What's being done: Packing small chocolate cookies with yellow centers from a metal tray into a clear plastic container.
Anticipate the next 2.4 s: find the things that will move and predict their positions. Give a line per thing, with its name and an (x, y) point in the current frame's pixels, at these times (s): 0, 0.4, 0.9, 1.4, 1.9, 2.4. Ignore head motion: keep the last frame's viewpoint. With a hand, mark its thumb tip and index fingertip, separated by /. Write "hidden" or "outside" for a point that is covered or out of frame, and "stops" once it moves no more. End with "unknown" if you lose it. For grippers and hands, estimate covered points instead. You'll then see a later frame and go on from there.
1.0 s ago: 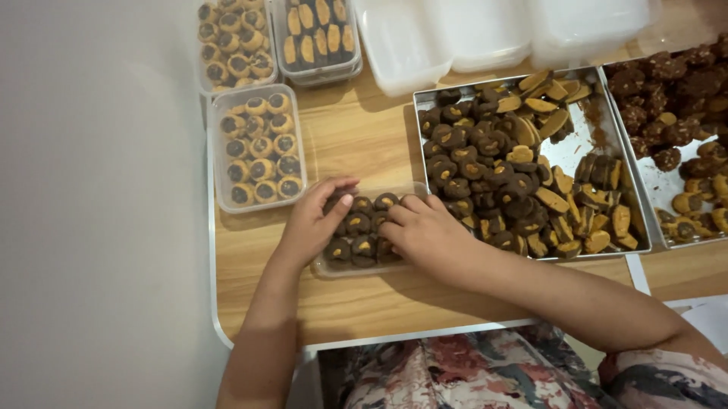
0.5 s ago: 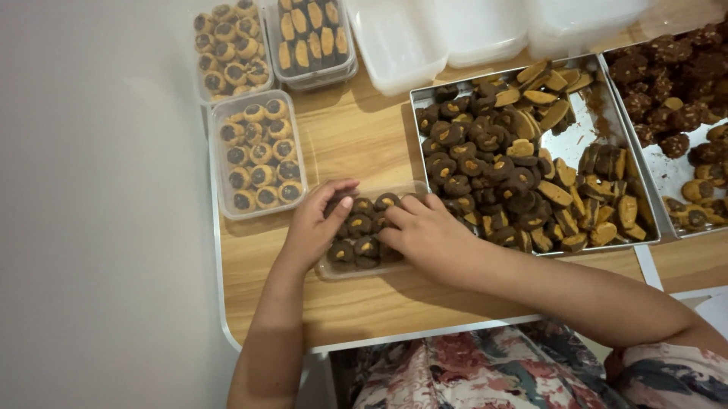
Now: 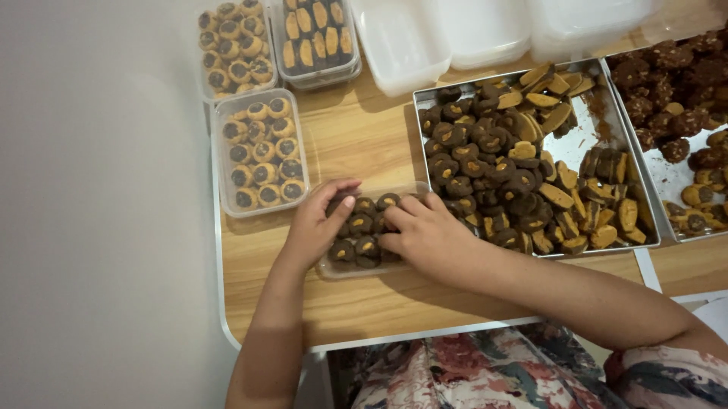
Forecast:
right hand: (395, 242)/(391, 243) (420, 227)/(411, 221) (540, 205)/(517, 188) (551, 222)/(534, 210) (553, 235)/(553, 202) (524, 210)/(527, 176)

